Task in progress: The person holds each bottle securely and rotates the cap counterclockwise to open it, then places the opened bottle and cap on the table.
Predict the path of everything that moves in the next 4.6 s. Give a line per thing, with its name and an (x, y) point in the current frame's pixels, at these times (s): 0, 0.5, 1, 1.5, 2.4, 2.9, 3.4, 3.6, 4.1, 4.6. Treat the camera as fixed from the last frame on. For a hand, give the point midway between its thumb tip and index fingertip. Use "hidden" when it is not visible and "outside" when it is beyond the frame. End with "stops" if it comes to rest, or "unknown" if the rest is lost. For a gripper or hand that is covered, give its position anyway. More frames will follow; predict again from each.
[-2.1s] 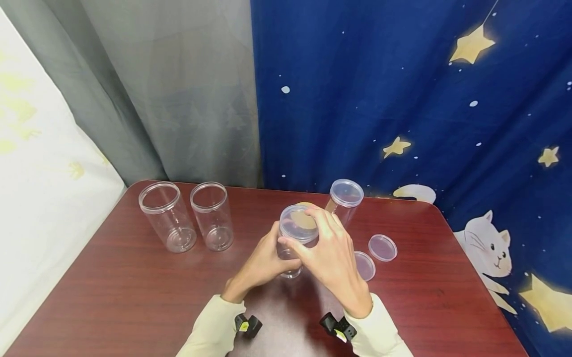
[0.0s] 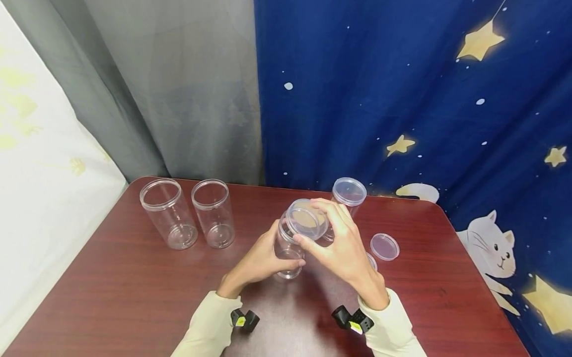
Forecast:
tall clear plastic jar: (290, 250) (277, 230) (273, 222) (264, 210) (250, 201) stops
clear plastic lid: (307, 219) (321, 216) (335, 224) (340, 236) (337, 251) (328, 260) (330, 266) stops
wide clear plastic jar: (214, 213) (214, 213) (214, 213) (214, 213) (204, 212) stops
left hand: (293, 242) (277, 229) (271, 219) (262, 210) (243, 199) (241, 198) (238, 195) (240, 194) (249, 196) (276, 214)
right hand: (297, 222) (314, 215) (327, 219) (331, 234) (332, 251) (323, 260) (326, 265) (326, 268) stops

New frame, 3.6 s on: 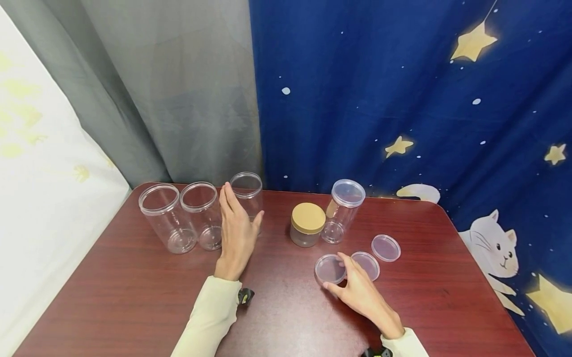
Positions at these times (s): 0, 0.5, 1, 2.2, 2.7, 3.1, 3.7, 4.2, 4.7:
left hand: (239, 197) (249, 198) (275, 217) (297, 227) (301, 226) (298, 227) (295, 233) stops

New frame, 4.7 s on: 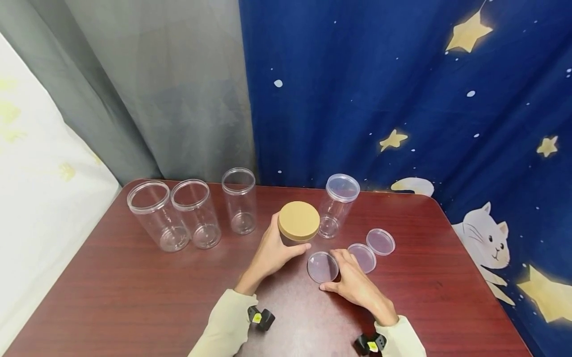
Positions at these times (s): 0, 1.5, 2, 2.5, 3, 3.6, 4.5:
right hand: (319, 270) (295, 228) (291, 230) (292, 230) (291, 231) (289, 233) (291, 229)

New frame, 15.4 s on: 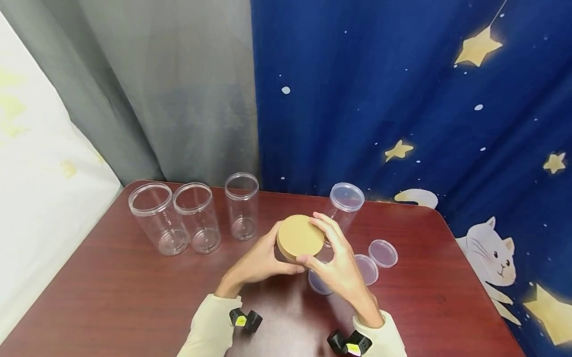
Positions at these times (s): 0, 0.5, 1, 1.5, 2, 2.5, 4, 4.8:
right hand: (298, 240) (289, 241) (289, 245) (289, 246) (290, 248) (290, 250) (296, 238) (292, 241)

